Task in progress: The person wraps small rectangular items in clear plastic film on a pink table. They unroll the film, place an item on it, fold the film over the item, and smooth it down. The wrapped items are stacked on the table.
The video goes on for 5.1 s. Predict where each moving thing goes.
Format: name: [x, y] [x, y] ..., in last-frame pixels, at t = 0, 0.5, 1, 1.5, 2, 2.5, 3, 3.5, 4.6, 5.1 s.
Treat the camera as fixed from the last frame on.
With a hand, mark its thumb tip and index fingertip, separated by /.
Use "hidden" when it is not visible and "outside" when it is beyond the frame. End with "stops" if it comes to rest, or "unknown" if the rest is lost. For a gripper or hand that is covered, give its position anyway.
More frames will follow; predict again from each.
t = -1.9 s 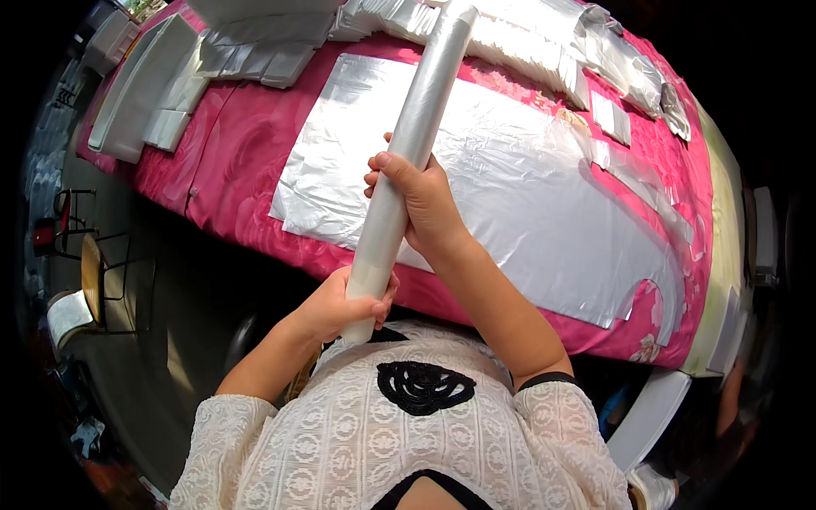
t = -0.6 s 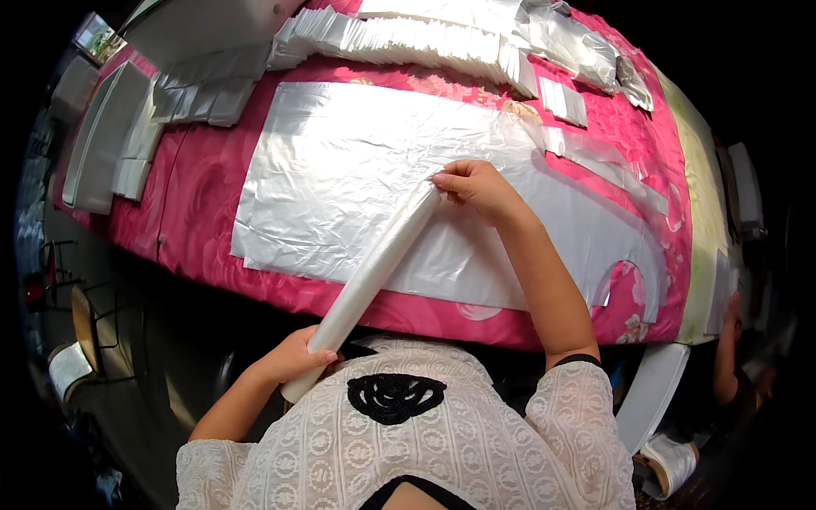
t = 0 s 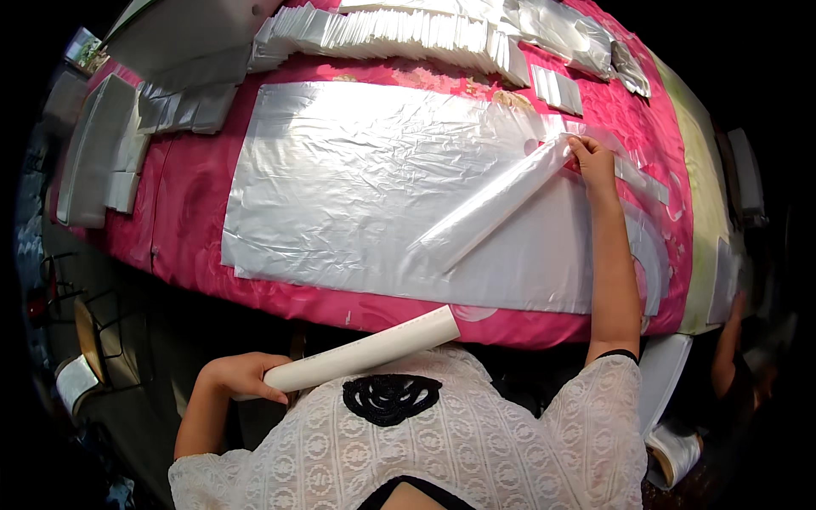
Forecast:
white plastic tube: [351, 357] [424, 244] [427, 233] [543, 188] [455, 149] [463, 129] stops
clear plastic film sheet: [495, 204] [443, 215] [443, 205] [442, 214] [442, 214] [443, 223] [444, 232] [449, 190] [443, 249] [441, 260]
left hand: [289, 406]/[301, 380] [397, 305]/[424, 273] [428, 354]/[449, 289] [423, 338]/[451, 288] [427, 334]/[456, 305] [392, 344]/[413, 329] [406, 297]/[436, 256] [437, 252]/[437, 195] [423, 313]/[421, 298] [415, 308]/[436, 276]
right hand: [571, 139]/[568, 141] [481, 126]/[480, 130] [449, 214]/[445, 180] [555, 212]/[564, 184] [466, 164]/[463, 135] [461, 276]/[435, 253] [457, 262]/[446, 243] [458, 216]/[462, 230] [458, 277]/[449, 265] [459, 286]/[447, 275]

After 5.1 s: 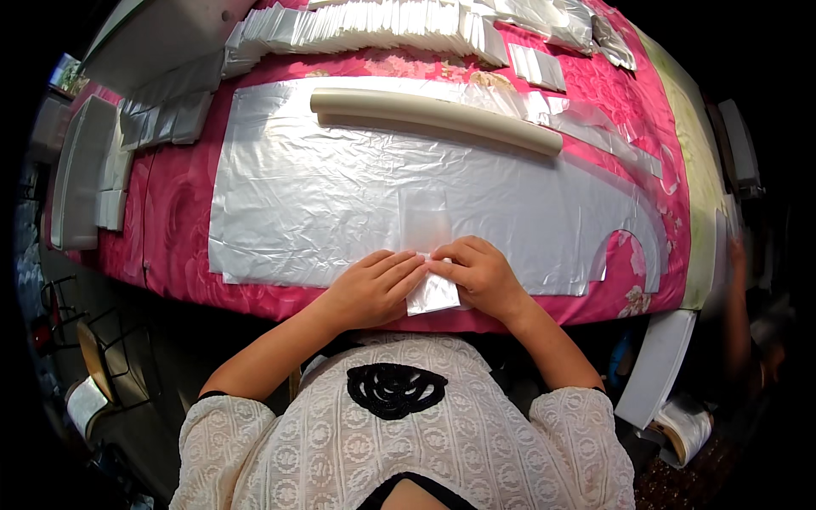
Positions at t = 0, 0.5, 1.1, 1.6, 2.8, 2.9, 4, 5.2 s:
white plastic tube: [439, 115] [439, 115] [439, 115] [439, 115] [470, 101] [474, 103] [405, 213] [417, 126]
clear plastic film sheet: [427, 250] [441, 230] [440, 227] [438, 230] [415, 223] [411, 223] [418, 225] [416, 251]
left hand: [405, 300]/[423, 267] [409, 250]/[422, 184] [415, 247]/[417, 168] [412, 260]/[406, 206] [398, 238]/[445, 219] [386, 243]/[441, 220] [403, 316]/[423, 258] [391, 326]/[424, 305]
right hand: [448, 275]/[434, 265] [447, 312]/[430, 271] [432, 343]/[418, 292] [461, 246]/[472, 212] [503, 138]/[507, 102] [506, 142]/[512, 106] [498, 281]/[499, 232] [434, 281]/[419, 261]

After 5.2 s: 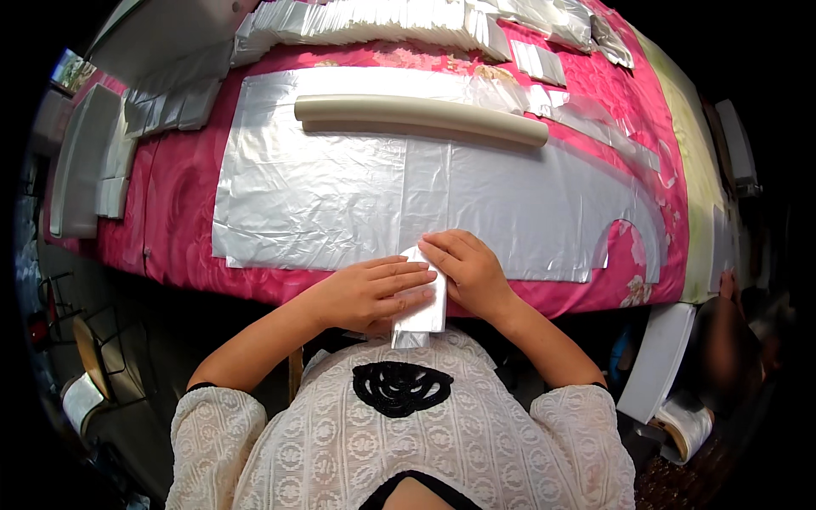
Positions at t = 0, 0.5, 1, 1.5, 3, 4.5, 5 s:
clear plastic film sheet: [422, 236] [426, 212] [431, 186] [428, 186] [420, 215] [422, 211] [375, 260]
left hand: [396, 313]/[430, 289] [397, 226]/[400, 190] [438, 270]/[425, 208] [425, 258]/[421, 209] [408, 234]/[380, 190] [423, 241]/[402, 184] [333, 310]/[348, 312]
right hand: [439, 268]/[425, 246] [445, 224]/[443, 224] [438, 208]/[448, 220] [446, 227]/[433, 190] [440, 220]/[450, 229] [469, 239]/[475, 232] [346, 265]/[351, 214]

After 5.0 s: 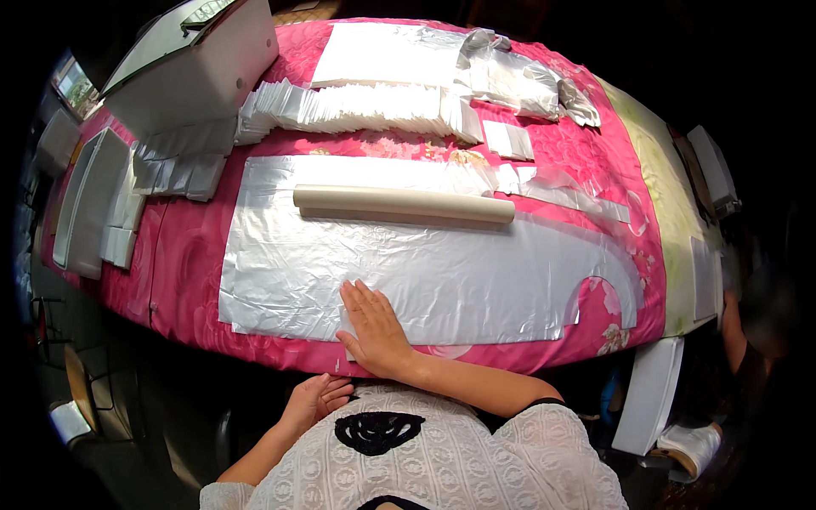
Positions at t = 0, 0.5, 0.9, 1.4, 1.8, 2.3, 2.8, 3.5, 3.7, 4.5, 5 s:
white plastic tube: [405, 201] [405, 201] [405, 201] [403, 227] [453, 260] [456, 285] [461, 286] [455, 284] [455, 284] [478, 284] [480, 287]
clear plastic film sheet: [363, 331] [353, 352] [526, 141] stops
clear plastic film sheet: [395, 249] [395, 249] [395, 249] [395, 249] [395, 249] [395, 249] [453, 270] [407, 263] [395, 261] [405, 256] [404, 262]
left hand: [327, 375]/[340, 377] [337, 379]/[334, 352] [343, 374]/[337, 342] [338, 336]/[339, 310] [380, 278]/[382, 247] [466, 322]/[464, 263] [476, 318]/[480, 266] [375, 284]/[375, 287] [336, 277]/[336, 281] [314, 250]/[326, 223] [458, 303]/[459, 258]
right hand: [338, 336]/[341, 292] [375, 337]/[377, 330] [530, 144]/[534, 146] [457, 260]/[453, 226] [482, 335]/[495, 300] [587, 263]/[597, 248] [604, 269]/[611, 270] [520, 286]/[533, 259] [579, 273]/[596, 264] [473, 378]/[487, 376] [471, 368]/[493, 372]

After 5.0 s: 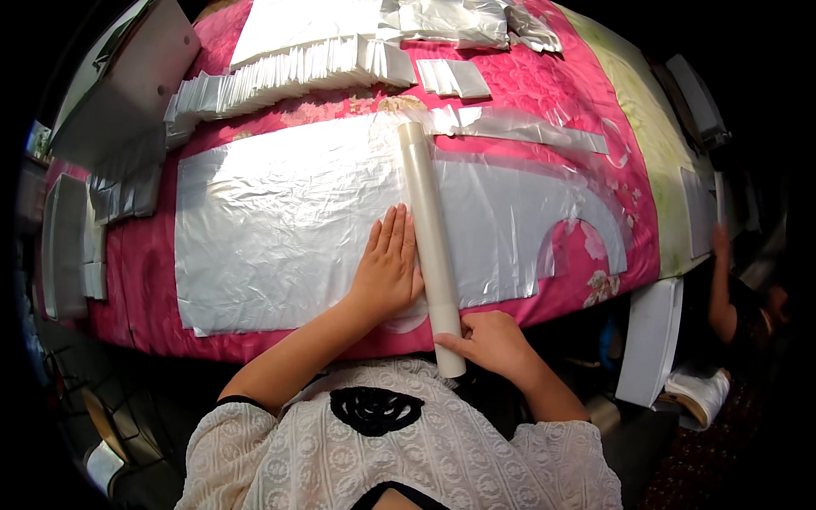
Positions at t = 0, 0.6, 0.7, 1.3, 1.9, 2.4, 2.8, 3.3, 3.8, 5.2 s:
white plastic tube: [432, 247] [432, 244] [432, 244] [432, 244] [432, 244] [378, 256] [234, 282] [205, 287] [267, 260] [292, 383]
clear plastic film sheet: [351, 229] [353, 218] [354, 217] [346, 216] [319, 208] [270, 241] [218, 254] [203, 255] [277, 219] [424, 194]
left hand: [414, 267]/[408, 216] [417, 267]/[407, 219] [414, 268]/[404, 219] [418, 269]/[411, 222] [420, 261]/[406, 216] [333, 287]/[315, 235] [193, 381]/[203, 357] [253, 380]/[233, 348] [281, 380]/[301, 336] [255, 431]/[269, 416]
right hand: [435, 339]/[465, 337] [454, 93]/[447, 93] [547, 88]/[529, 86] [395, 51]/[377, 37] [253, 304]/[223, 253] [357, 312]/[335, 265] [227, 321]/[211, 297] [189, 286]/[189, 234] [237, 251]/[256, 220] [472, 117]/[477, 127]

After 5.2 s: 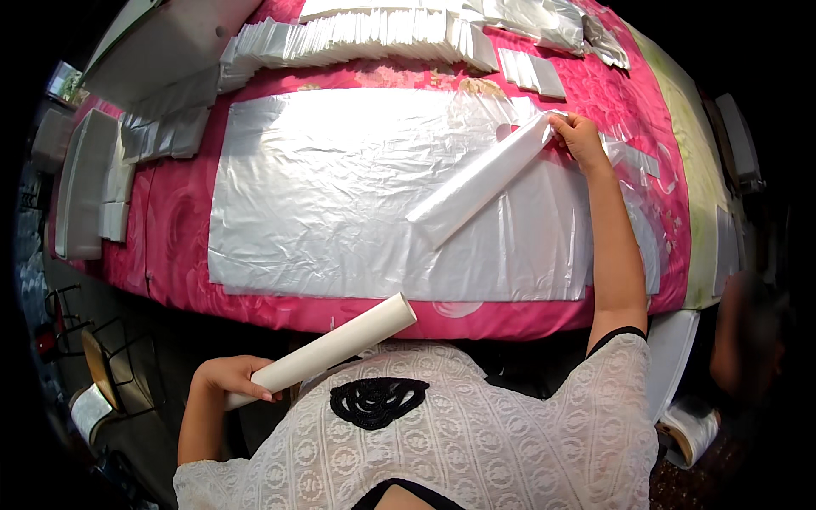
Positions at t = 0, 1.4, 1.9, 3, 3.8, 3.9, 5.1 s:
white plastic tube: [321, 353] [496, 174] [424, 245] [417, 128] stops
clear plastic film sheet: [485, 181] [417, 216] [415, 216] [419, 231] [416, 197] [417, 197] [425, 223]
left hand: [272, 399]/[288, 384] [415, 359]/[431, 294] [413, 331]/[435, 296] [399, 322]/[412, 265] [399, 235]/[387, 186] [407, 244]/[397, 192] [405, 285]/[412, 267]
right hand: [545, 116]/[547, 126] [511, 200]/[520, 174] [449, 255]/[439, 224] [438, 267]/[418, 250] [436, 219]/[442, 229] [436, 219]/[443, 230] [446, 243]/[425, 233]

